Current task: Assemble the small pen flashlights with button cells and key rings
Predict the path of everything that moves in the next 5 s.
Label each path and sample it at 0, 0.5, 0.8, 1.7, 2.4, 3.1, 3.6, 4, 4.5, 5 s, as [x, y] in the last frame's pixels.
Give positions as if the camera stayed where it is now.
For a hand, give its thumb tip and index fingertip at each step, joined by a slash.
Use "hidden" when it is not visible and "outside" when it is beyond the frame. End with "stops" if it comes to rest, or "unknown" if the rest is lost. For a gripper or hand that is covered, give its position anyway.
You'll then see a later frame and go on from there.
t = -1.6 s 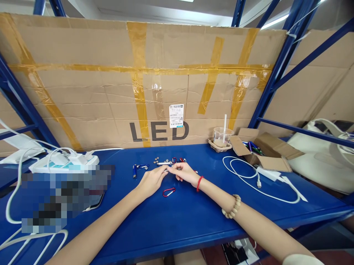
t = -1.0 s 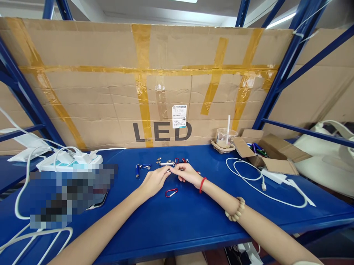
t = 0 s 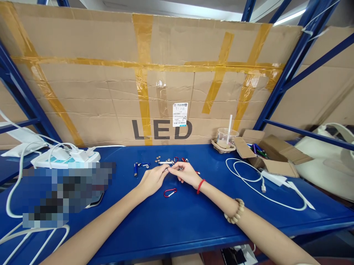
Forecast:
right hand: [169, 169]/[171, 171] [170, 170]/[170, 168] [170, 170]/[171, 169] [172, 171]/[172, 170] [170, 171]/[167, 168] [167, 178]/[169, 166] [166, 182]/[169, 167] [167, 179]/[170, 168] [166, 178]/[171, 164] [164, 177]/[172, 162]

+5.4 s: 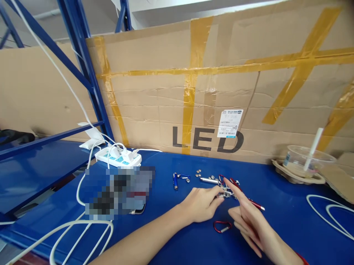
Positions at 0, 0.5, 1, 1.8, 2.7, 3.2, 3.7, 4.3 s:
blue pen flashlight with silver key ring clip: [225, 194] [223, 194] [224, 193] [225, 190] [224, 191] [221, 188] [216, 187] [211, 182]
left hand: [223, 198]/[226, 194] [222, 200]/[226, 196] [223, 198]/[226, 193] [224, 196]/[226, 194] [223, 195]/[225, 192] [221, 193]/[223, 189] [219, 190]/[218, 185] [213, 188]/[213, 182]
right hand: [236, 193]/[224, 182] [252, 185]/[222, 180] [254, 186]/[241, 186] [266, 194]/[276, 221] [264, 202]/[272, 222] [269, 187]/[276, 203] [261, 162]/[260, 177] [233, 189]/[229, 183]

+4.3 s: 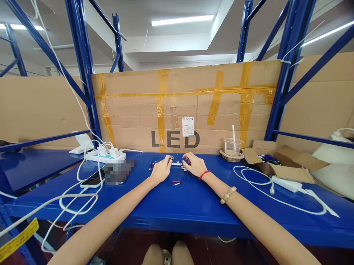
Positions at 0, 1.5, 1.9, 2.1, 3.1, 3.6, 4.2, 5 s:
blue pen flashlight with silver key ring clip: [171, 158] [173, 163] [173, 164] [171, 161] [177, 165] stops
left hand: [171, 160]/[173, 159] [173, 166]/[174, 165] [172, 166]/[172, 166] [170, 163]/[171, 164] [176, 165]/[176, 166] [177, 166]/[181, 164] [176, 164]/[179, 165] [177, 166]/[178, 168]
right hand: [184, 161]/[183, 159] [175, 164]/[175, 165] [173, 163]/[174, 165] [171, 161]/[171, 162] [177, 164]/[178, 167] [177, 165]/[179, 169] [177, 163]/[179, 172] [177, 164]/[181, 177]

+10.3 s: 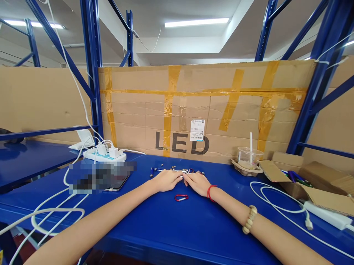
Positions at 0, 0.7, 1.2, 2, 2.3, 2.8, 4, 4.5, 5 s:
right hand: [183, 173]/[186, 188] [183, 173]/[186, 188] [183, 174]/[186, 187] [184, 172]/[182, 174] [184, 172]/[182, 173] [184, 173]/[184, 177] [184, 175]/[187, 178] stops

